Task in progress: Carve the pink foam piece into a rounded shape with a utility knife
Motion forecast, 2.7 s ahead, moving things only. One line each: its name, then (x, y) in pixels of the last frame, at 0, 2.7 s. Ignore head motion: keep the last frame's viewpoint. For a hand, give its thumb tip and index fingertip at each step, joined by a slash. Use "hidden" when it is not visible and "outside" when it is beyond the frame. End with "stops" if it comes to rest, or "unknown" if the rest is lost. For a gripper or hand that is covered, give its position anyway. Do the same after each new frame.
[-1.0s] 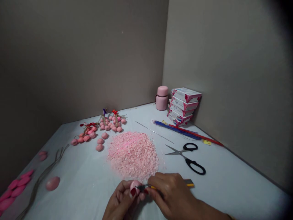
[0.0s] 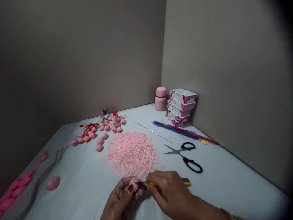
right hand: (147, 185)/(150, 194) (149, 176)/(154, 187)

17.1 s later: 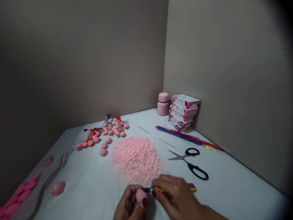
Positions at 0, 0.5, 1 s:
yellow utility knife: (170, 189) (167, 199) (171, 187)
right hand: (156, 190)/(153, 196) (153, 202)/(151, 205) (157, 186)/(154, 191)

